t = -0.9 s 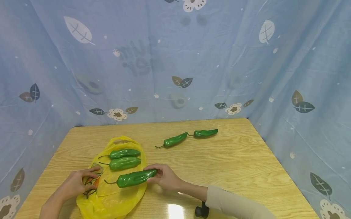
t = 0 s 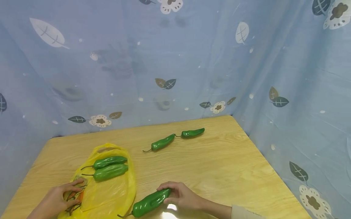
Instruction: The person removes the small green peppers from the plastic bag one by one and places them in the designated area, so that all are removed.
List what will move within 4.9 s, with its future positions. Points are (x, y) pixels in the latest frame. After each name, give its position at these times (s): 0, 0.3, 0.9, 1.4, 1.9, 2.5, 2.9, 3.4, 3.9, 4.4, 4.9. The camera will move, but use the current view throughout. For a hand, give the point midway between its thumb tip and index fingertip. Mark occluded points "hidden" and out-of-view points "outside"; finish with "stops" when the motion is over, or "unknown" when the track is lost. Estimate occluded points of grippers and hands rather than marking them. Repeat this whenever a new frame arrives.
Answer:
dark green pepper: (151, 203) (159, 204) (170, 193) (170, 184) (171, 171) (171, 159) (170, 159) (167, 159) (166, 160) stops
right hand: (161, 198) (169, 200) (178, 190) (179, 182) (180, 169) (178, 158) (178, 157) (175, 157) (173, 158) stops

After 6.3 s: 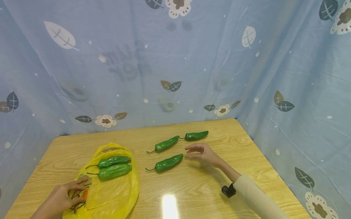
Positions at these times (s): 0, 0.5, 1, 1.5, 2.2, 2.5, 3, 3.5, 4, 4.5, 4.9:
right hand: (189, 154) (188, 156) (188, 161) (188, 165) (186, 174) (184, 176) (177, 174) (168, 174) (155, 176) (140, 178) (131, 183)

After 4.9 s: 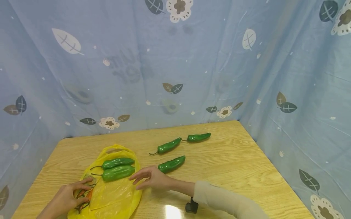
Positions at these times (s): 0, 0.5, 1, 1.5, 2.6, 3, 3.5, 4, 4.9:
light green pepper: (118, 173) (118, 173) (118, 173) (118, 173) (117, 173) (116, 173) (117, 173) (119, 174) (132, 171)
right hand: (133, 184) (124, 177) (121, 166) (119, 166) (119, 172) (120, 174) (121, 173) (123, 176) (138, 171)

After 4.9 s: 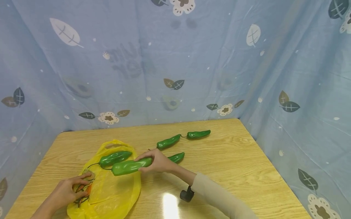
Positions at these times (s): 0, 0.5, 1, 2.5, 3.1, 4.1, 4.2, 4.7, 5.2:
light green pepper: (131, 166) (143, 168) (156, 173) (191, 186) (204, 186) (210, 173) (211, 171) (212, 159) (211, 150)
right hand: (137, 167) (150, 168) (163, 173) (198, 186) (210, 188) (216, 175) (216, 173) (217, 161) (215, 151)

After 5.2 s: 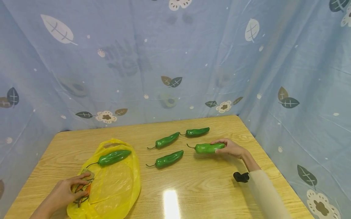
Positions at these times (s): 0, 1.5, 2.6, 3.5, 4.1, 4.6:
right hand: (214, 149) (209, 148) (209, 145) (206, 141) (196, 151) (191, 164)

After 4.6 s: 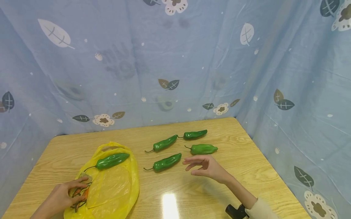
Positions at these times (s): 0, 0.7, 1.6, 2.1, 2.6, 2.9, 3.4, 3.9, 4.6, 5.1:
right hand: (189, 167) (174, 188) (156, 173) (147, 160) (138, 147) (133, 144) (125, 154) (116, 159) stops

